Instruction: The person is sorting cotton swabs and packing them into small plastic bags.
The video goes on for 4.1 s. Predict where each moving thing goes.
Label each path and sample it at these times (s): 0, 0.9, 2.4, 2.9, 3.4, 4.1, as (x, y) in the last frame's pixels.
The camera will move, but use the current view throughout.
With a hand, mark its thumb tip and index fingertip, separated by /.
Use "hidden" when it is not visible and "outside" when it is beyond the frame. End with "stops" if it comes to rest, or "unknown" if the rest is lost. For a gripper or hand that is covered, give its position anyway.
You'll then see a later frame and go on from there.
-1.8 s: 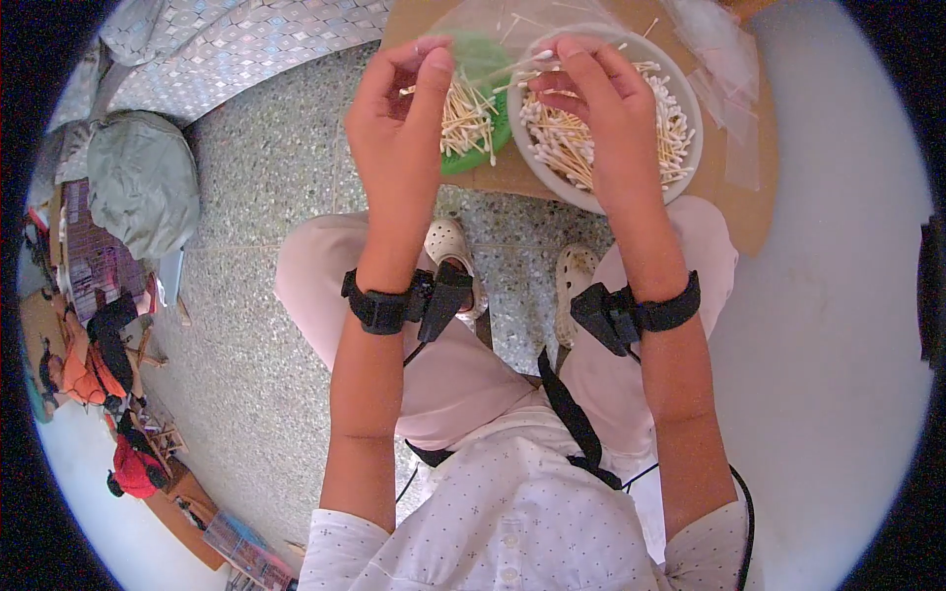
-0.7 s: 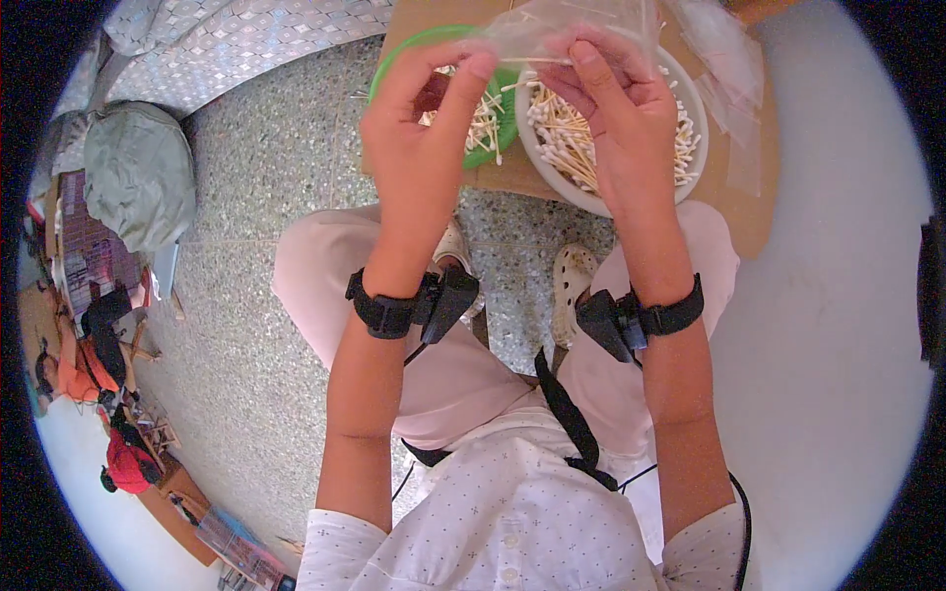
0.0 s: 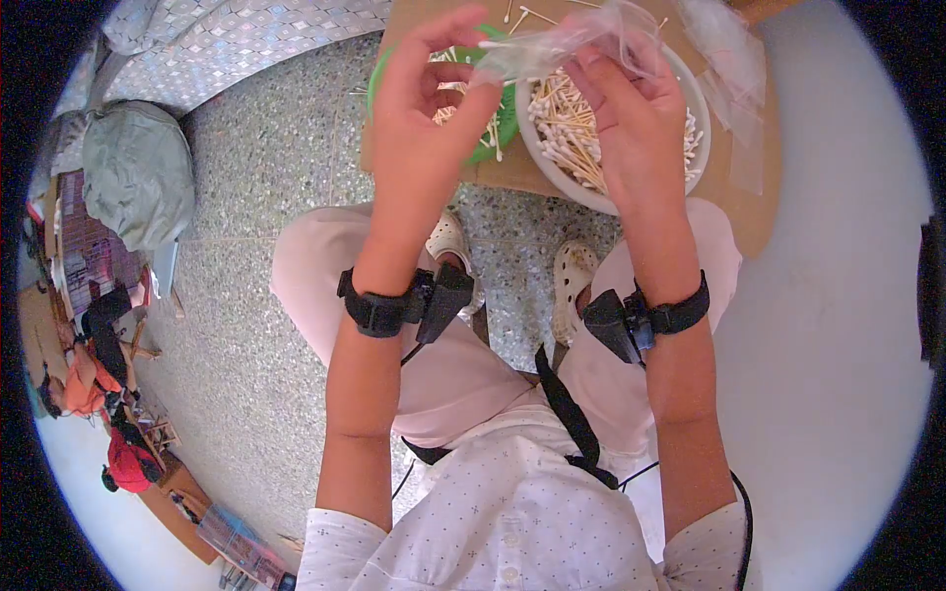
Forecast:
small clear plastic bag: (569, 41) (504, 36) (473, 39) (498, 49) (505, 66) (494, 67)
wooden cotton swab: (529, 49) (509, 68) hidden hidden hidden hidden
left hand: (494, 67)/(478, 29) (433, 38)/(433, 29) (452, 49)/(444, 39) (470, 64)/(466, 51) (487, 83)/(482, 32) (465, 51)/(462, 41)
right hand: (586, 50)/(582, 27) (580, 45)/(560, 39) (549, 67)/(551, 57) (531, 91)/(535, 76) (525, 102)/(533, 87) (508, 128)/(509, 113)

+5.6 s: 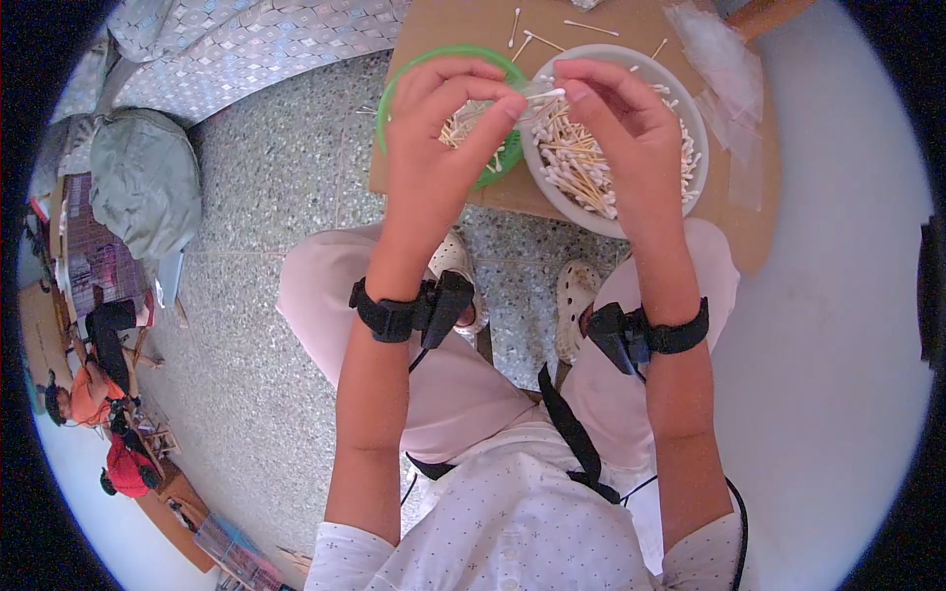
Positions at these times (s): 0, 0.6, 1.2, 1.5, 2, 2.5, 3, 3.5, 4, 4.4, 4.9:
small clear plastic bag: (510, 106) (514, 100) (523, 109) (521, 111) (504, 113) (511, 104) (502, 105) (505, 104) (480, 63) (461, 62) (475, 56)
wooden cotton swab: (529, 98) (502, 93) (535, 90) (532, 93) (522, 100) (544, 92) (523, 99) (504, 106) (484, 113) (481, 103) (518, 86)
left hand: (513, 112)/(503, 103) (511, 124)/(505, 106) (513, 107)/(508, 97) (509, 108)/(498, 100) (507, 114)/(491, 100) (521, 154)/(509, 69) (514, 138)/(510, 78) (503, 126)/(499, 102) (448, 78)/(444, 77) (406, 67)/(399, 53) (463, 86)/(444, 73)
right hand: (571, 91)/(565, 71) (516, 129)/(515, 112) (555, 94)/(546, 83) (550, 99)/(542, 84) (549, 106)/(532, 84) (569, 82)/(582, 61) (531, 103)/(534, 93) (537, 102)/(540, 98) (578, 79)/(577, 62) (503, 132)/(508, 98) (526, 105)/(541, 60)

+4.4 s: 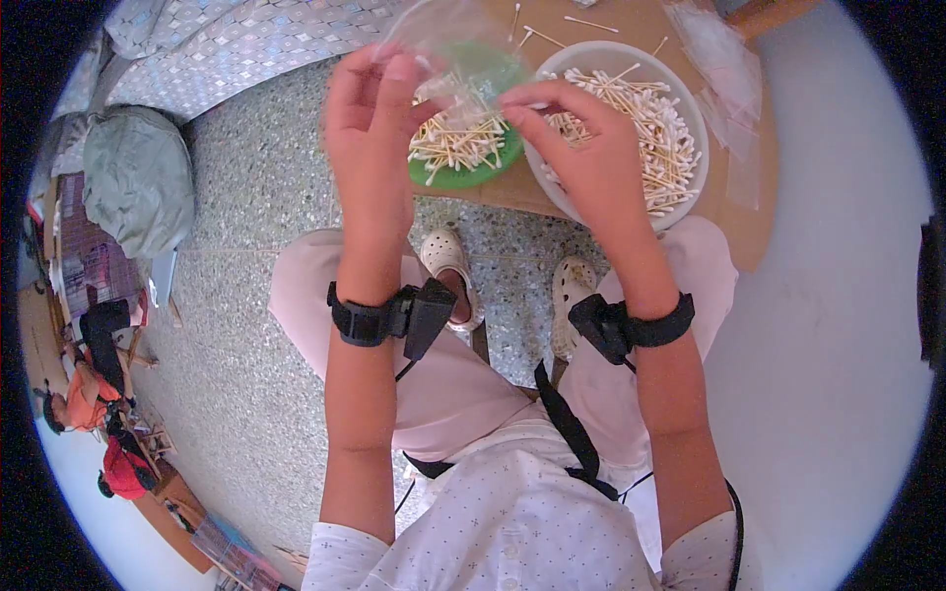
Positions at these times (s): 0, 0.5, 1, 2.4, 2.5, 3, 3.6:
small clear plastic bag: (461, 59) (475, 52) (486, 72) (480, 84) (502, 75) (516, 84) (554, 65)
wooden cotton swab: (480, 100) (519, 84) (508, 110) (532, 106) (542, 95) (547, 97) (574, 89)
left hand: (404, 63)/(397, 49) (463, 84)/(443, 70) (493, 105)/(476, 80) (504, 84)/(489, 69) (504, 79)/(490, 63) (539, 81)/(519, 72) (541, 71)/(537, 66)
right hand: (503, 130)/(508, 95) (526, 104)/(542, 58) (515, 110)/(510, 103) (562, 83)/(559, 72) (586, 77)/(582, 70) (584, 83)/(584, 74) (627, 74)/(622, 67)

